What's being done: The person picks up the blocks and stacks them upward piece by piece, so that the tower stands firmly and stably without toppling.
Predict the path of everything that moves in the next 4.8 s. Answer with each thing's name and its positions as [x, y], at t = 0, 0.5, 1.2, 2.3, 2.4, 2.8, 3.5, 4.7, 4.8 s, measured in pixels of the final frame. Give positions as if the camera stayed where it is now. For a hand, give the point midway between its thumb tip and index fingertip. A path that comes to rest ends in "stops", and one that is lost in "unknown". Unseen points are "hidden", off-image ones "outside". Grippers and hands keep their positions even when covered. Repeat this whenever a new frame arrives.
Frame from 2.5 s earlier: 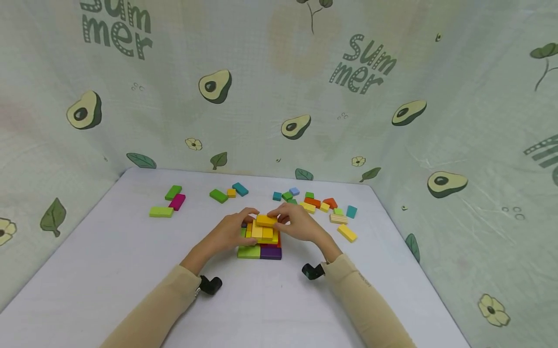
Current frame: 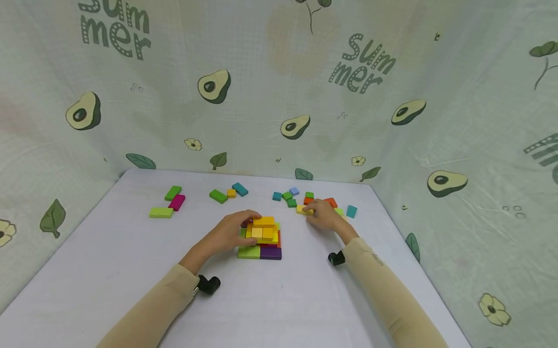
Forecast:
pale yellow rectangular block: [304, 210] [300, 217] [269, 230] [263, 230] stops
left hand: [260, 232] [259, 232] [259, 232] [261, 231] [260, 231] [260, 231] [260, 230] [221, 196] [218, 197]
right hand: [307, 216] [306, 218] [275, 235] [269, 234] stops

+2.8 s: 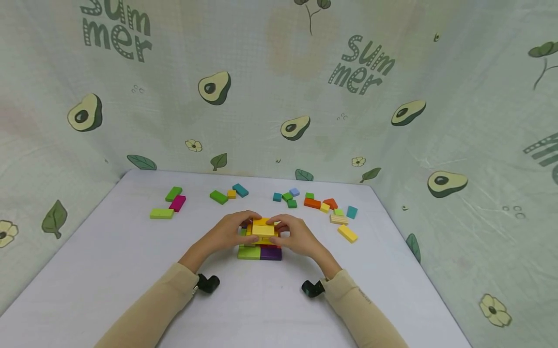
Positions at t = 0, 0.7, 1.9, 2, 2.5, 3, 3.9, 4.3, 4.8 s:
green rectangular block: [219, 197] [219, 197] [219, 197] [220, 197] [219, 202] [226, 207] [261, 216] [264, 219] [265, 219]
left hand: [261, 231] [261, 231] [222, 197] [219, 198] [215, 203] [222, 210] [257, 220] stops

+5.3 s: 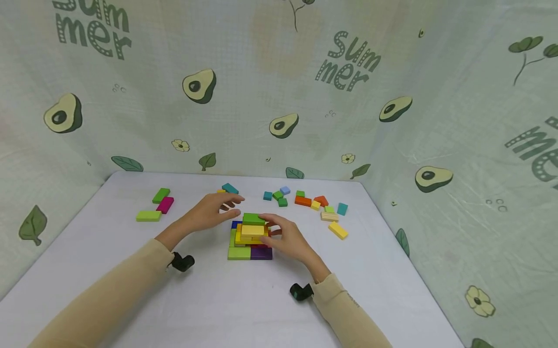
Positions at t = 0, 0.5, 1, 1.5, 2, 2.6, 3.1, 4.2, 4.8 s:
teal rectangular block: [229, 189] [229, 189] [231, 192] [227, 205] [224, 211] [226, 205] [243, 221] [253, 228] [253, 227]
left hand: [242, 209] [236, 196] [232, 201] [227, 208] [224, 214] [225, 208] [241, 224] [250, 233] [250, 233]

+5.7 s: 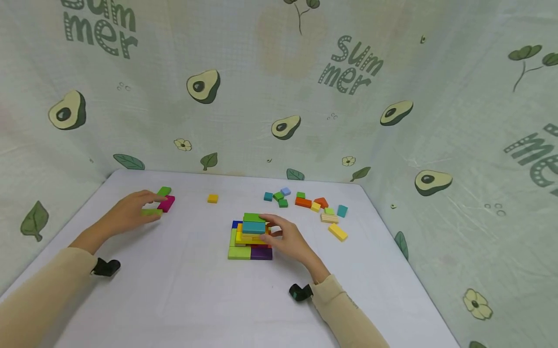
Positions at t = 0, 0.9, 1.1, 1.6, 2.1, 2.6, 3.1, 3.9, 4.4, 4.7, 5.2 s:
lime rectangular block: [151, 213] [159, 213] [176, 208] [229, 211] [248, 214] [254, 215] stops
left hand: [159, 211] [153, 217] [169, 213] [225, 215] [245, 217] [250, 218] [251, 218] [228, 204] [185, 202] [174, 208] [173, 214]

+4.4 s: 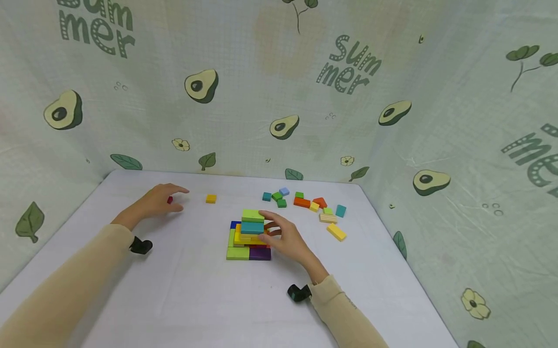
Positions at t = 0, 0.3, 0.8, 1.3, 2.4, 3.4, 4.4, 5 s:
magenta rectangular block: [169, 200] [164, 203] [170, 209] [176, 213] [239, 220] [252, 225] stops
left hand: [183, 202] [172, 209] [170, 215] [174, 216] [237, 224] [250, 230] [186, 191] [158, 193]

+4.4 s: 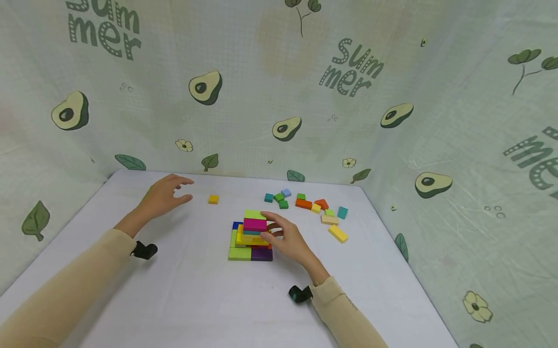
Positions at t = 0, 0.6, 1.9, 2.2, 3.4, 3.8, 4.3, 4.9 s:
green rectangular block: hidden [163, 194] [204, 196] [231, 205] [255, 212] stops
left hand: [190, 191] [161, 193] [200, 200] [229, 209] [253, 215] [252, 222] stops

